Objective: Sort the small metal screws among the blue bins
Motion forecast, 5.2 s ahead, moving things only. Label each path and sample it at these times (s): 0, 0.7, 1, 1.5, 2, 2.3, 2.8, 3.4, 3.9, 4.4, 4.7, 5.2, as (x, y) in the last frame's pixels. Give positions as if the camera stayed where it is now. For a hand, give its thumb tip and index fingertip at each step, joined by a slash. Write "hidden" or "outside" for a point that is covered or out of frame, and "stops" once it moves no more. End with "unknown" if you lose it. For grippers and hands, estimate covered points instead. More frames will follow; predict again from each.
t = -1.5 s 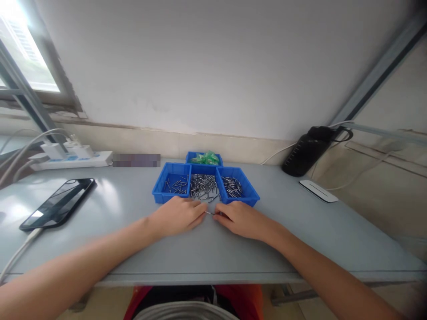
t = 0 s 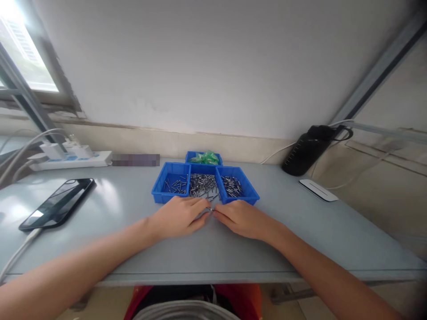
small metal screw: (211, 210) (211, 213) (211, 214) (209, 213) (212, 211) (211, 220) (210, 212) (212, 212) (210, 209) (212, 210) (214, 215) (209, 213)
left hand: (207, 215)/(207, 211) (206, 216)/(202, 217) (205, 217)/(201, 219) (205, 216)/(201, 217) (209, 216)/(208, 213) (209, 223)/(210, 221) (205, 216)/(199, 217) (209, 215)/(206, 216) (206, 214)/(199, 215) (208, 212)/(204, 213) (210, 218)/(210, 216) (204, 215)/(200, 216)
right hand: (216, 213)/(222, 221) (218, 215)/(225, 223) (216, 218)/(219, 222) (220, 213)/(221, 218) (218, 215)/(219, 221) (216, 218)/(218, 223) (219, 214)/(218, 218) (217, 216)/(220, 222) (218, 214)/(214, 211) (219, 213)/(220, 217) (219, 217)/(219, 219) (218, 216)/(214, 215)

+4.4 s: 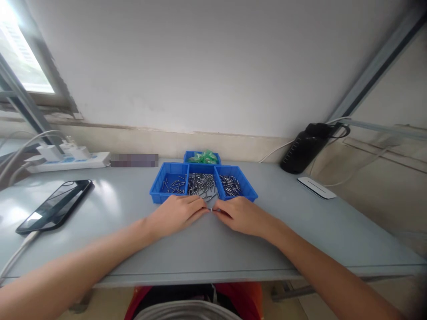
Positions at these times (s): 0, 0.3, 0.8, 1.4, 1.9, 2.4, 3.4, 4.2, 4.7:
small metal screw: (211, 210) (213, 215) (207, 213) (201, 202) hidden hidden hidden hidden hidden
left hand: (206, 211)/(203, 212) (208, 217)/(209, 216) (203, 214)/(199, 216) (200, 204)/(194, 206) (203, 212)/(198, 213) (201, 210)/(198, 205) (199, 212)/(200, 198) (201, 213)/(204, 206) (201, 213)/(199, 211)
right hand: (217, 212)/(219, 216) (217, 217)/(218, 218) (216, 215)/(213, 214) (215, 214)/(210, 209) (216, 210)/(218, 215) (221, 211)/(218, 212) (216, 217)/(215, 218) stops

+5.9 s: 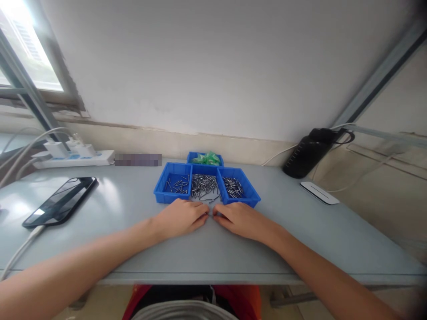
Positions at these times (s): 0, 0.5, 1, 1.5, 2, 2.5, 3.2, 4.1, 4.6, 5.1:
small metal screw: (209, 212) (212, 213) (212, 213) (211, 211) (210, 214) (212, 214) (212, 214) (211, 214) (217, 218) (212, 216)
left hand: (206, 217)/(204, 217) (209, 218)/(214, 213) (209, 218)/(214, 212) (205, 215)/(204, 215) (205, 217)/(203, 218) (205, 218)/(204, 219) (211, 219)/(212, 216) (207, 217)/(205, 217) stops

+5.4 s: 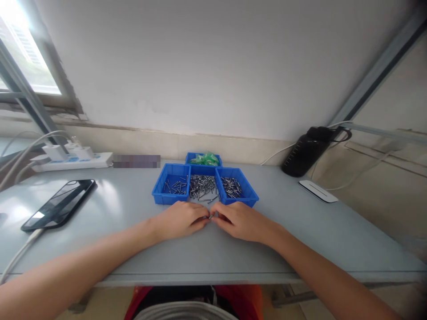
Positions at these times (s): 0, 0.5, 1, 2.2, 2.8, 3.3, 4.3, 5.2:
left hand: (206, 221)/(206, 222) (207, 219)/(205, 220) (210, 222)/(210, 222) (205, 222)/(204, 222) (210, 229)/(211, 227) (205, 216)/(205, 215) (208, 221)/(206, 221) (209, 218)/(207, 217)
right hand: (216, 218)/(213, 218) (215, 219)/(212, 215) (215, 222)/(218, 224) (214, 221)/(212, 220) (217, 225)/(217, 227) (219, 214)/(218, 216) (216, 219)/(212, 217) (219, 216)/(219, 216)

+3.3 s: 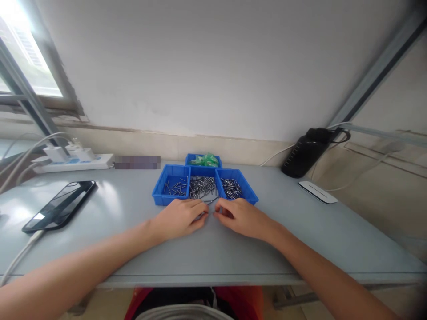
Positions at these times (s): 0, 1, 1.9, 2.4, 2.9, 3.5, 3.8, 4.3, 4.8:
right hand: (219, 215)/(218, 217) (216, 220)/(212, 218) (219, 217)/(218, 217) (216, 221)/(213, 219) (220, 217)/(214, 213) (226, 222)/(214, 223) (233, 201)/(221, 199) (220, 207)/(214, 205) (220, 208)/(215, 206)

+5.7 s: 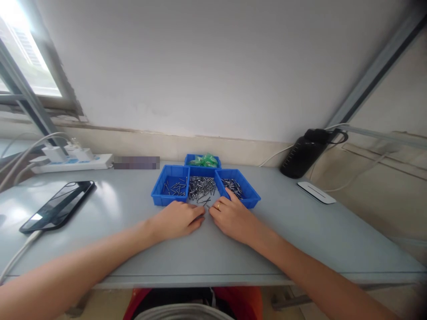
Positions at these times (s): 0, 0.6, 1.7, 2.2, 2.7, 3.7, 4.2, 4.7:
right hand: (216, 213)/(215, 216) (212, 220)/(214, 222) (220, 202)/(211, 197) (214, 215)/(217, 216) (215, 216)/(219, 219) (214, 222)/(212, 221) (216, 215)/(217, 219) (212, 222)/(212, 222)

